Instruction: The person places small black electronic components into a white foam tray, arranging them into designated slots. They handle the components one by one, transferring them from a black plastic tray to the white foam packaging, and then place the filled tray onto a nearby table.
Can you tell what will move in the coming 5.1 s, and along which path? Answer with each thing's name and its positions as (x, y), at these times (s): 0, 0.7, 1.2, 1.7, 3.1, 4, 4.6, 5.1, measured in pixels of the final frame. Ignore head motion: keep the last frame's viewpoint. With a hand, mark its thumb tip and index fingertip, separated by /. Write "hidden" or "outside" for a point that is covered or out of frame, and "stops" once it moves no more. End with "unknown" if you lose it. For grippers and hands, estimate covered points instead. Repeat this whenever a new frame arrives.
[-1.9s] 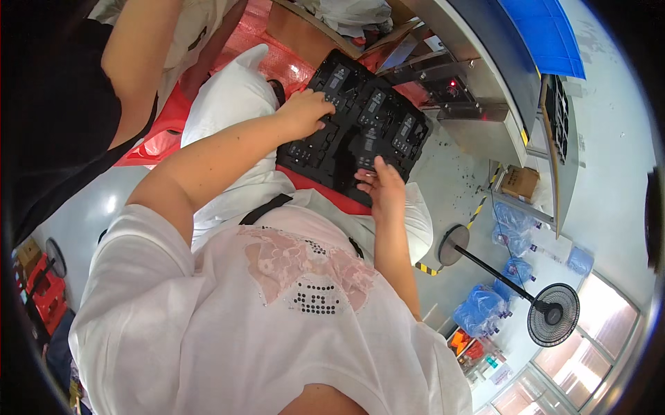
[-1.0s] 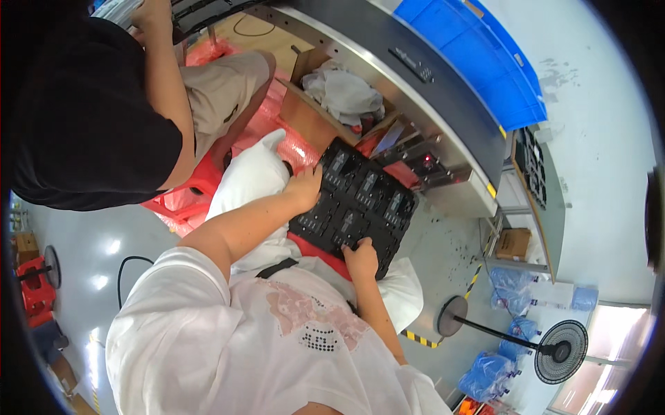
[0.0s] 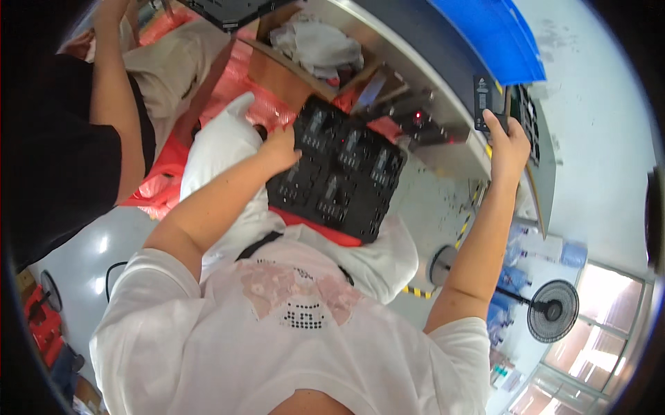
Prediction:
black plastic tray: (234, 10) (302, 25) (316, 115) (341, 176) (320, 187) (327, 185) (343, 170) (340, 171)
black phone battery: (487, 102) (367, 208) hidden hidden hidden hidden hidden hidden
black phone battery: hidden hidden hidden hidden hidden hidden (502, 224) (361, 156)
left hand: (298, 153)/(287, 128) (284, 2)/outside (319, 213)/(325, 191) (286, 176)/(276, 159) (273, 151)/(266, 142) (275, 152)/(265, 140) (304, 134)/(294, 132) (310, 146)/(292, 131)
right hand: (489, 113)/(492, 130) (367, 215)/(375, 215) (375, 222)/(375, 204) (382, 222)/(380, 219) (515, 125)/(528, 134) (515, 126)/(524, 137) (501, 231)/(496, 232) (357, 169)/(358, 170)

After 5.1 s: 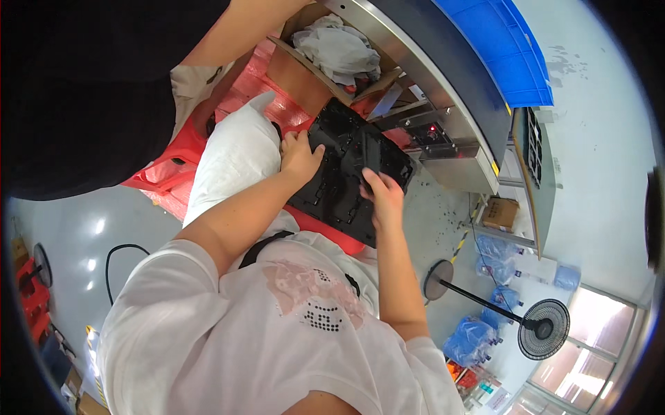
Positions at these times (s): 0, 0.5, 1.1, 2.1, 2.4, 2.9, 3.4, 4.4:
black phone battery: (371, 161) (335, 130) (339, 121) (341, 140) (338, 132) (333, 119) (333, 124) (331, 134)
left hand: (321, 148)/(304, 132) (331, 165)/(332, 140) (321, 147)/(333, 133) (321, 145)/(338, 127) (325, 143)/(341, 116) (322, 149)/(328, 141) (317, 148)/(327, 139) (300, 173)/(295, 142)
right hand: (367, 173)/(367, 174) (357, 143)/(373, 157) (358, 160)/(383, 167) (381, 179)/(402, 178) (381, 180)/(402, 180) (379, 180)/(397, 182) (378, 177)/(396, 180) (328, 191)/(342, 191)

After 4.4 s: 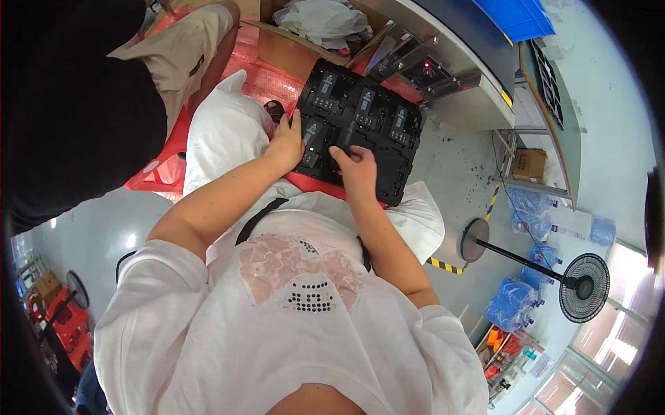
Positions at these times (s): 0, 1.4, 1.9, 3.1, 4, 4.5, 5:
black phone battery: (311, 142) (315, 140) (313, 146) (306, 146) (305, 146) (310, 159) (311, 149)
black phone battery: (344, 148) (346, 161) stops
black phone battery: hidden (389, 167) (376, 181) hidden (381, 178) stops
left hand: (304, 140)/(293, 110) (308, 133)/(285, 113) (310, 147)/(299, 118) (304, 146)/(301, 116) (294, 164)/(294, 123) (292, 165)/(308, 137) (305, 151)/(304, 118)
right hand: (332, 150)/(350, 150) (398, 171)/(404, 179) (380, 167)/(392, 175) (348, 162)/(355, 137) (379, 199)/(390, 189) (379, 199)/(385, 187) (369, 202)/(386, 189)

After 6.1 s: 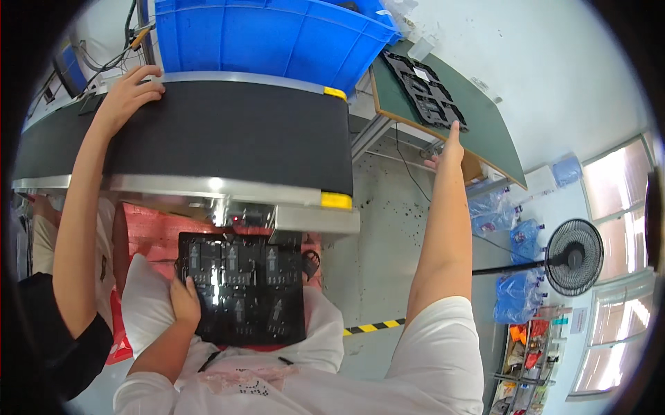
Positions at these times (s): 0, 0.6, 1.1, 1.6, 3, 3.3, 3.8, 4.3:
black plastic tray with white label: (426, 93) (455, 154) (322, 342) (239, 282) (200, 309) (182, 293) (181, 293) (196, 295)
black phone battery: (277, 317) (277, 317) (277, 317) (277, 317) (277, 317) (283, 298) (283, 290) (290, 292)
left hand: (188, 279)/(179, 275) (190, 272)/(180, 269) (195, 295)/(188, 296) (186, 303)/(187, 300) (135, 330)/(143, 319) (126, 338)/(130, 327) (128, 336)/(133, 326) (137, 331)/(140, 318)
right hand: (455, 119)/(449, 142) (475, 203)/(473, 197) (388, 369)/(385, 359) (299, 307)/(296, 298) (264, 345)/(262, 336) (285, 316)/(303, 310) (286, 305)/(299, 305) (306, 300)/(310, 298)

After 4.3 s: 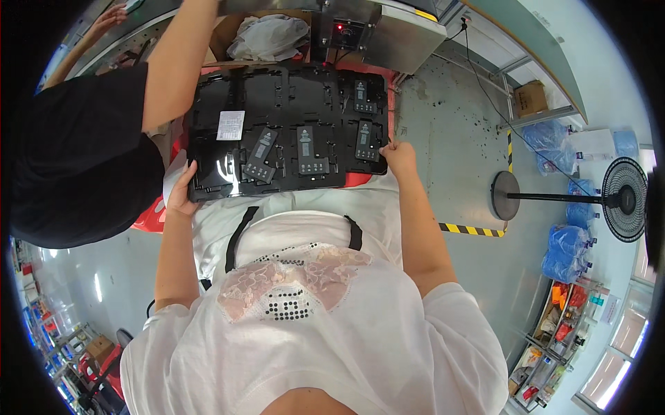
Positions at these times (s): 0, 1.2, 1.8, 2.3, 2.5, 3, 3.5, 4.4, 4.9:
black plastic tray with white label: (268, 135) (271, 135) (273, 134) (278, 134) (310, 128) (326, 120) (334, 150) (507, 137) (551, 59)
left hand: (195, 163)/(201, 154) (201, 165)/(210, 156) (200, 162)/(209, 156) (205, 161)/(215, 154) (239, 139)/(249, 137) (266, 133)/(259, 133) (279, 153)/(280, 162) (453, 96)/(453, 110) (377, 147)/(376, 127)
right hand: (381, 151)/(385, 151) (366, 133)/(371, 136) (367, 129)/(369, 129) (384, 143)/(389, 148) (373, 144)/(376, 156) (381, 141)/(384, 149) (392, 180)/(387, 174) (516, 221)/(520, 211) (564, 100)/(561, 98)

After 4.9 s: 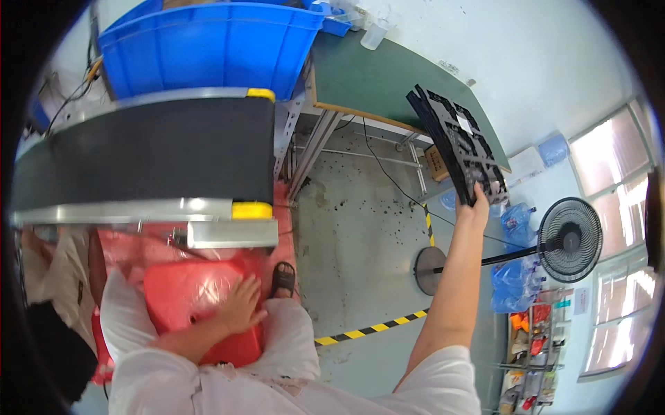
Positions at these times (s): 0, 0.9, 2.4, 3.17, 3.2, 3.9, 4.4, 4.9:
black plastic tray with white label: (459, 145) (441, 112) stops
left hand: (264, 314)/(260, 291) (267, 316)/(259, 301) (134, 305)/(116, 293) (130, 291)/(126, 288) (131, 291)/(130, 291) (132, 293)/(130, 289) (135, 289)/(135, 292) (136, 288)/(135, 290)
right hand: (479, 182)/(474, 180) (320, 318)/(327, 315) (236, 348)/(257, 301) (240, 342)/(263, 299) (240, 342)/(263, 299) (239, 342)/(264, 299) (240, 341)/(266, 298) (122, 308)/(120, 275)

